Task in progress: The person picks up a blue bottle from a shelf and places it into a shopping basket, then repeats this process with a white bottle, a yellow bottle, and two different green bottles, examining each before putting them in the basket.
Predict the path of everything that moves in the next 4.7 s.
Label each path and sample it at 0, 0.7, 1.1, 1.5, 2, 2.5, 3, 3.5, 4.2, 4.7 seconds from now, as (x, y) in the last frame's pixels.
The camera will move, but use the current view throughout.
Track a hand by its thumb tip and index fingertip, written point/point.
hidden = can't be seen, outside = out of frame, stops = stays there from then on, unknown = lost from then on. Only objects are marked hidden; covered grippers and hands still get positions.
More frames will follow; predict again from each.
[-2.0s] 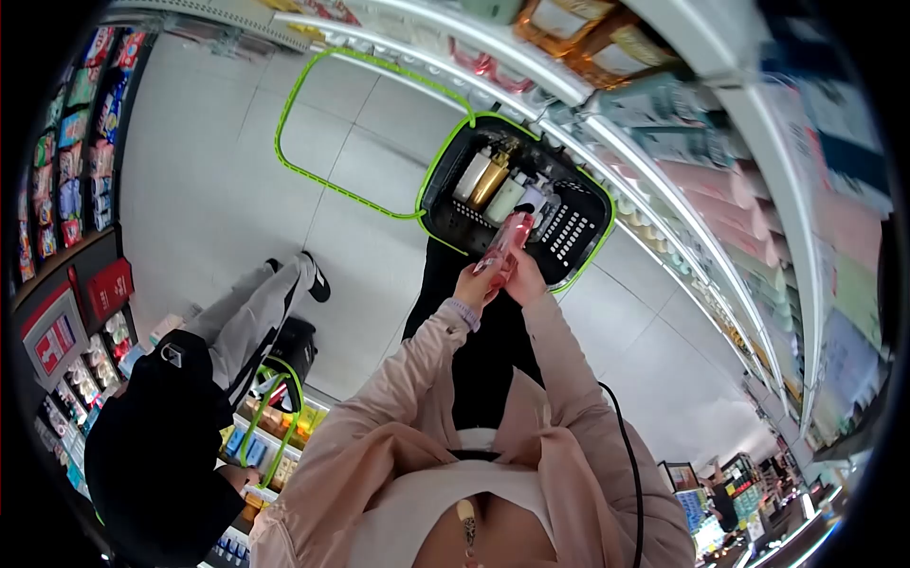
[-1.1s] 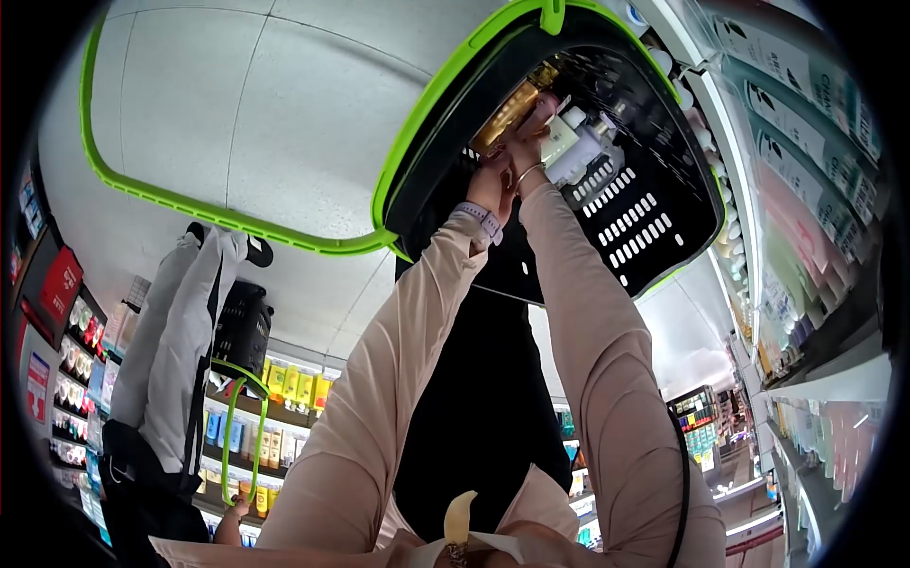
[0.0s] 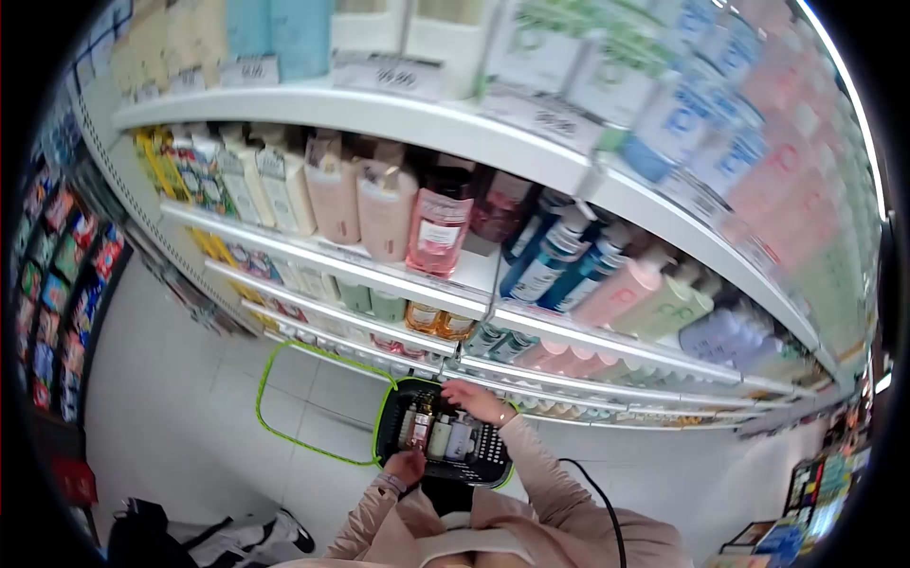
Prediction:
clear blue pump bottle: (545, 263) (529, 263) (526, 267) (563, 285) (504, 445) (490, 437) (484, 437) (485, 437) (484, 440) (467, 409)
left hand: (408, 445)/(413, 444) (402, 422)/(407, 418) (403, 429)/(409, 427) (423, 403)/(436, 395) (493, 460)/(554, 468) (472, 453)/(529, 461) (463, 450)/(518, 459) (459, 449)/(516, 461) (457, 454)/(513, 464) (487, 479)/(478, 431)
right hand: (455, 395)/(442, 386) (556, 246)/(581, 223) (566, 260)/(580, 240) (616, 336)/(635, 313) (585, 392)/(566, 367) (534, 431)/(501, 431) (525, 433)/(490, 434) (526, 436)/(495, 440) (527, 446)/(496, 451) (490, 498)/(521, 437)

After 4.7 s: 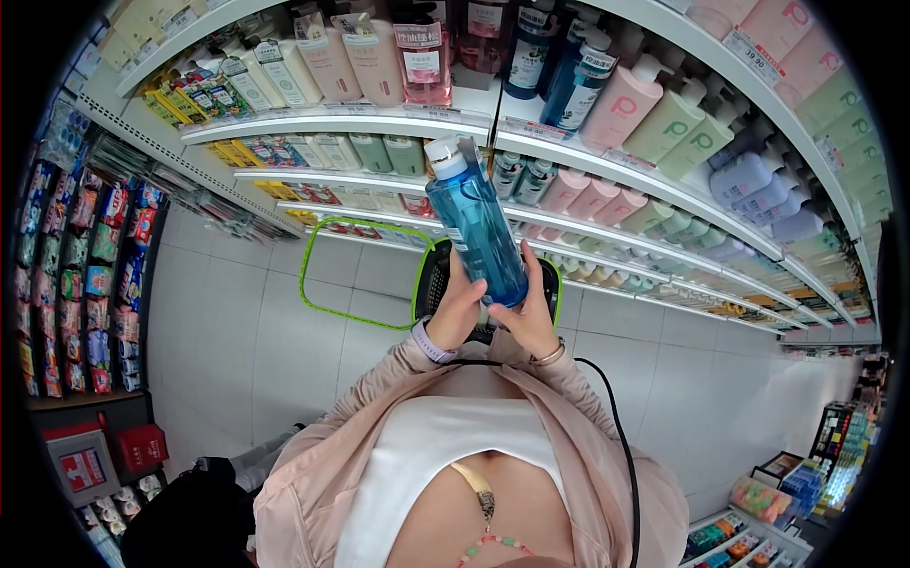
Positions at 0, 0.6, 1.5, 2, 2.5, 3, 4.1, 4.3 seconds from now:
clear blue pump bottle: (476, 230) (472, 247) (467, 248) (469, 247) (470, 301) (465, 300) (444, 293) (444, 293)
left hand: (481, 278)/(477, 236) (436, 266)/(495, 254) (435, 261)/(484, 255) (440, 256)/(483, 254) (469, 309)/(461, 310) (461, 309)/(455, 304) (445, 304)/(447, 296) (415, 298)/(417, 287)
right hand: (489, 308)/(525, 245) (523, 309)/(471, 292) (514, 302)/(467, 292) (506, 290)/(468, 289) (474, 306)/(468, 317) (461, 299)/(459, 307) (451, 312)/(449, 316) (465, 315)/(465, 320)

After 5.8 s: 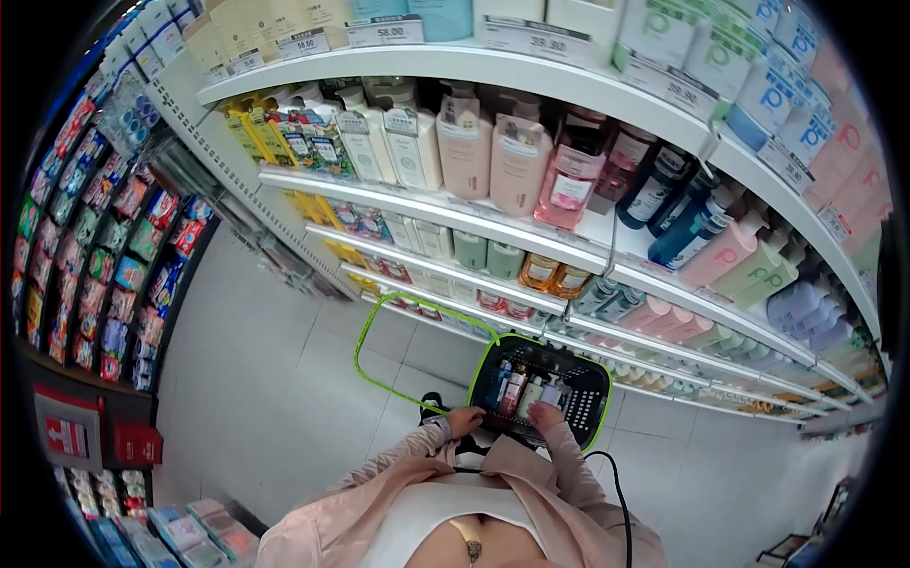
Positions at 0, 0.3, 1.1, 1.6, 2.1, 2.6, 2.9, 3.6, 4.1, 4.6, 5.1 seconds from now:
white pump bottle with green leafy print: (321, 139) (321, 139) (321, 139) (321, 139) (325, 135) (307, 150) (305, 147) (313, 231) (311, 237) stops
left hand: (480, 418)/(482, 409) (429, 392)/(432, 387) (390, 380)/(397, 377) (351, 300)/(361, 300) (334, 279)/(344, 278) (337, 276)/(345, 276) (321, 278)/(331, 275) (261, 252)/(298, 248) (265, 260)/(295, 257) (258, 265)/(289, 261) (255, 267)/(287, 262)
right hand: (538, 401)/(533, 400) (471, 372)/(467, 372) (449, 345)/(445, 344) (313, 171)/(317, 153) (300, 123)/(310, 102) (280, 164)/(278, 116) (278, 162)/(275, 127) (282, 186)/(300, 172) (274, 223)/(302, 187) (266, 229)/(294, 192) (275, 229)/(299, 203)

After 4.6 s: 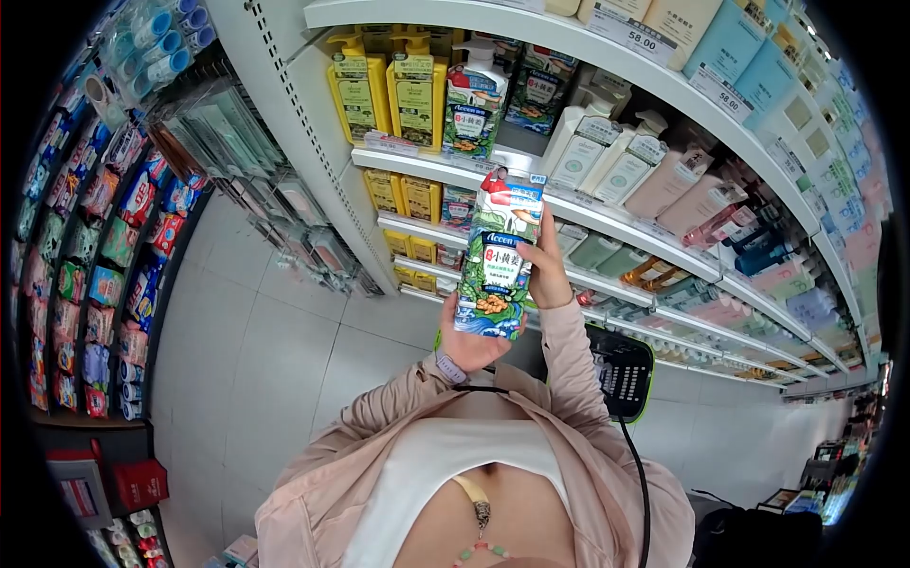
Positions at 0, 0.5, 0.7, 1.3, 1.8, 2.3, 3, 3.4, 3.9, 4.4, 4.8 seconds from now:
white pump bottle with green leafy print: (500, 253) (501, 254) (504, 232) (564, 223) (561, 225) (564, 225) (575, 242) (631, 326) (642, 366) (601, 376) (582, 367)
left hand: (454, 290)/(509, 284) (447, 293)/(498, 284) (463, 301)/(485, 265) (552, 336)/(504, 274) (551, 332)/(488, 277) (556, 329)/(505, 274) (557, 337)/(521, 260) (591, 381)/(614, 327) (653, 359)/(650, 348) (604, 373)/(597, 371) (584, 366)/(579, 364)
right hand: (520, 247)/(533, 197) (526, 247)/(529, 211) (533, 252)/(524, 228) (608, 249)/(544, 221) (607, 244)/(554, 224) (605, 244)/(553, 225) (597, 290)/(568, 263) (623, 355)/(649, 332) (634, 401)/(663, 374) (600, 399)/(619, 385) (578, 388)/(594, 375)

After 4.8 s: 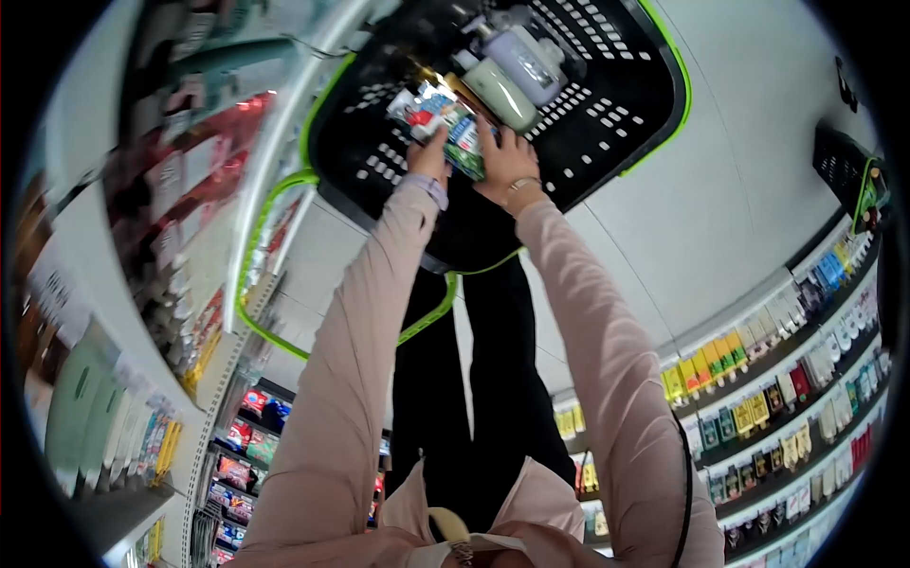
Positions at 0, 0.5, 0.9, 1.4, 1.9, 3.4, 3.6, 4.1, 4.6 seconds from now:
white pump bottle with green leafy print: (446, 126) (463, 108) (472, 117) (472, 117) (472, 117) hidden hidden hidden hidden
left hand: (446, 128)/(439, 125) (487, 158)/(482, 150) (471, 219)/(473, 202) outside outside (231, 533)/(229, 533) (226, 526)/(224, 525) stops
right hand: (482, 182)/(484, 119) (490, 159)/(490, 125) (478, 212)/(487, 193) (419, 351)/(421, 336) (319, 395)/(324, 387) (162, 498)/(143, 499) (156, 489)/(139, 484) (155, 489)/(140, 483) (196, 500)/(178, 501)

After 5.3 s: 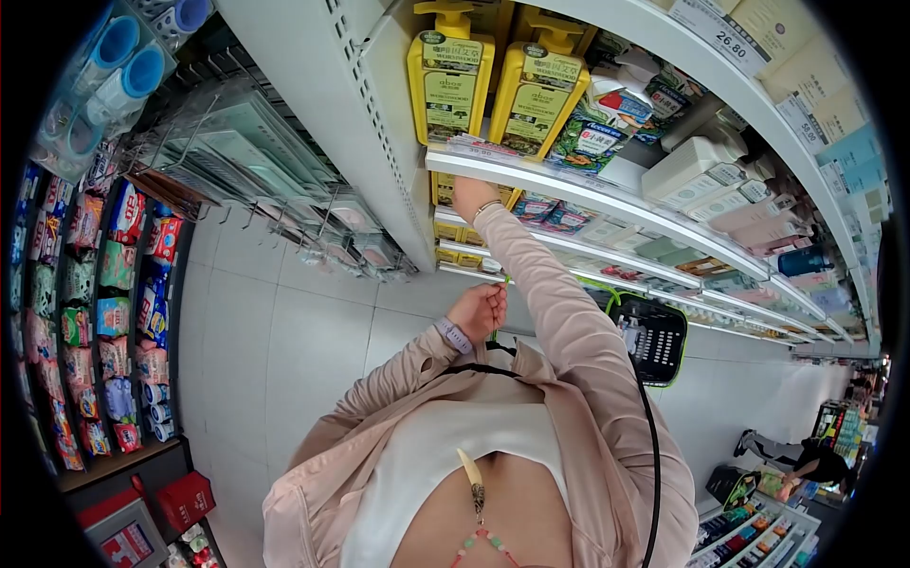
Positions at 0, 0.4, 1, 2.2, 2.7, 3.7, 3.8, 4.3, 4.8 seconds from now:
yellow ginger pump bottle: (446, 190) (442, 190) (444, 207) (465, 289) (475, 288) (475, 284) (474, 284) (499, 245) (492, 240)
left hand: (496, 292)/(501, 288) (477, 287)/(481, 283) (476, 283)/(479, 282) (426, 278)/(500, 289) (439, 271)/(506, 283) (447, 266)/(509, 288) (449, 266)/(508, 287) (467, 289)/(511, 305) (461, 292)/(482, 271)
right hand: (456, 190)/(459, 169) (445, 176)/(450, 162) (449, 216)/(448, 193) (506, 234)/(483, 221) (520, 229)/(469, 229) (523, 230)/(473, 229) (524, 229)/(474, 226) (577, 194)/(496, 177) (537, 211)/(494, 199)

